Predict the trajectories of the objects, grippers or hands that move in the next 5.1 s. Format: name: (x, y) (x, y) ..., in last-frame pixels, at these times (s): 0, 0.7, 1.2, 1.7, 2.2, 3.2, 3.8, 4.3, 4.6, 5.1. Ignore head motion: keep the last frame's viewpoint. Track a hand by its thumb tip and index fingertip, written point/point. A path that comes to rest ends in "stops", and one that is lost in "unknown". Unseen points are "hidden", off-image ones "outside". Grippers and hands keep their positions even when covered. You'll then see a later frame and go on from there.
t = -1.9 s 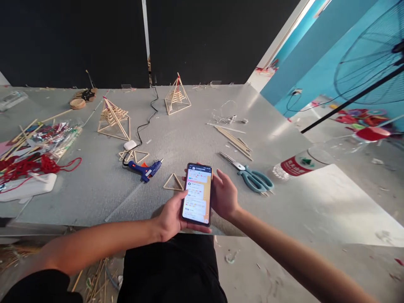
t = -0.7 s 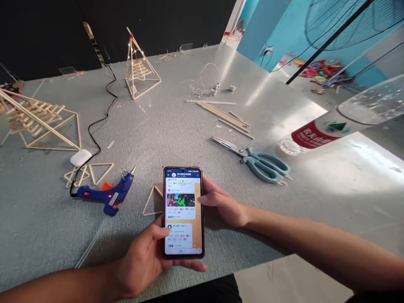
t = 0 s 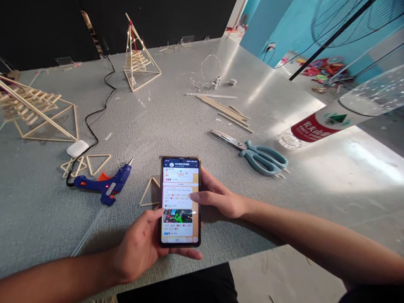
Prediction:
black smartphone: (181, 201) (181, 201) (183, 207) stops
left hand: (165, 207)/(190, 205) (180, 231)/(189, 207) (166, 228)/(184, 204) (170, 218)/(184, 202) (177, 231)/(183, 203) (172, 223)/(183, 204) (172, 224)/(183, 204) (174, 235)/(182, 203) (175, 238)/(183, 203) (169, 200)/(188, 199)
right hand: (188, 199)/(177, 177) (192, 180)/(179, 166) (189, 191)/(179, 163) (184, 180)/(177, 165) (186, 179)/(177, 166) (184, 178)/(175, 166) (184, 189)/(177, 166) (190, 185)/(177, 167) (191, 187)/(177, 166) (186, 197)/(176, 166)

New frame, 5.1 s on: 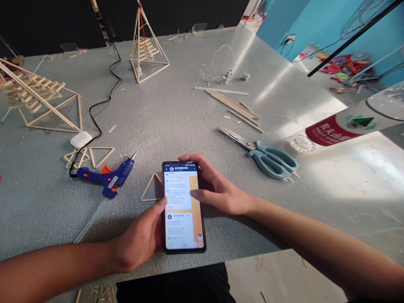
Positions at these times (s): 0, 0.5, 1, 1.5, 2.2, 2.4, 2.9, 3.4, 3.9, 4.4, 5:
left hand: (171, 197)/(190, 196) (175, 216)/(185, 199) (172, 230)/(183, 200) (173, 233)/(182, 200) (173, 234)/(184, 202) (176, 233)/(185, 201) (172, 199)/(190, 199) (176, 234)/(184, 200) (176, 215)/(184, 200) (176, 214)/(185, 197) (169, 207)/(188, 199)
right hand: (189, 194)/(180, 162) (186, 188)/(180, 163) (189, 174)/(180, 162) (186, 180)/(180, 163) (189, 172)/(179, 163) (191, 167)/(179, 163) (185, 196)/(180, 162) (190, 178)/(180, 162) (191, 180)/(181, 162) stops

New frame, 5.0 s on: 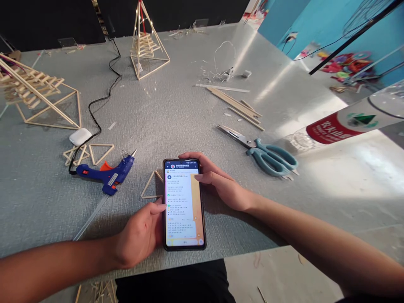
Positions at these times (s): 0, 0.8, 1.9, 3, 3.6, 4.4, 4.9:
left hand: (169, 204)/(188, 197) (172, 201)/(189, 194) (173, 201)/(191, 194) (171, 201)/(189, 198) (173, 202)/(191, 199) (173, 201)/(192, 203) (173, 203)/(192, 205)
right hand: (193, 178)/(180, 160) (200, 187)/(181, 161) (195, 192)/(182, 162) (208, 197)/(180, 161) (202, 193)/(179, 162) (198, 194)/(179, 163) (198, 195)/(180, 164)

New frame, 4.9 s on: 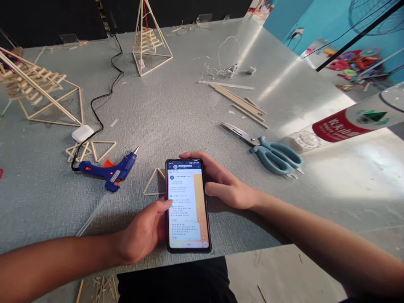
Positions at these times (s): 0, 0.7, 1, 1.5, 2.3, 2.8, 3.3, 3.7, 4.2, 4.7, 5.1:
black smartphone: (187, 205) (187, 205) (188, 205) (188, 198) (189, 198) (189, 195) stops
left hand: (176, 200)/(194, 203) (176, 201)/(193, 198) (177, 200)/(193, 196) (174, 220)/(189, 195) (176, 212)/(191, 196) (175, 227)/(190, 200) (192, 248)/(196, 200) (195, 244)/(196, 199) (194, 229)/(195, 199) stops
right hand: (201, 193)/(183, 161) (208, 194)/(182, 160) (207, 192)/(182, 159) (206, 180)/(184, 154) (204, 176)/(184, 154) (203, 173)/(185, 151) stops

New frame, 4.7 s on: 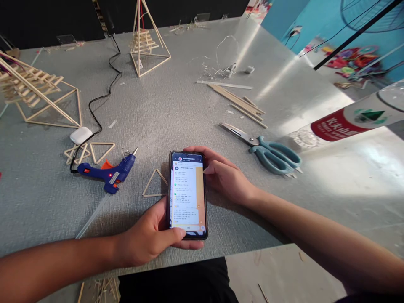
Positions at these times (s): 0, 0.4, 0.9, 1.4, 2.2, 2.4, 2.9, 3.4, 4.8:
left hand: (193, 231)/(194, 201) (193, 231)/(194, 201) (191, 236)/(195, 202) (174, 222)/(192, 195) (177, 222)/(192, 196) (177, 222)/(193, 196) (192, 246)/(195, 204) (181, 218)/(192, 197) (194, 226)/(193, 202)
right hand: (202, 173)/(185, 152) (202, 173)/(184, 152) (202, 174)/(184, 153) (201, 174)/(184, 152) (201, 174)/(184, 153) (202, 174)/(184, 153) (201, 173)/(184, 153) (202, 173)/(185, 153) (197, 157)/(185, 153)

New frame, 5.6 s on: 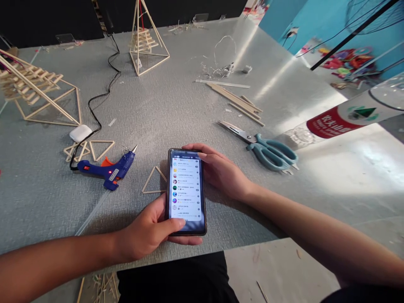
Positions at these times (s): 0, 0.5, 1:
right hand: (194, 155)/(184, 150) (191, 163)/(183, 151) (195, 153)/(182, 150)

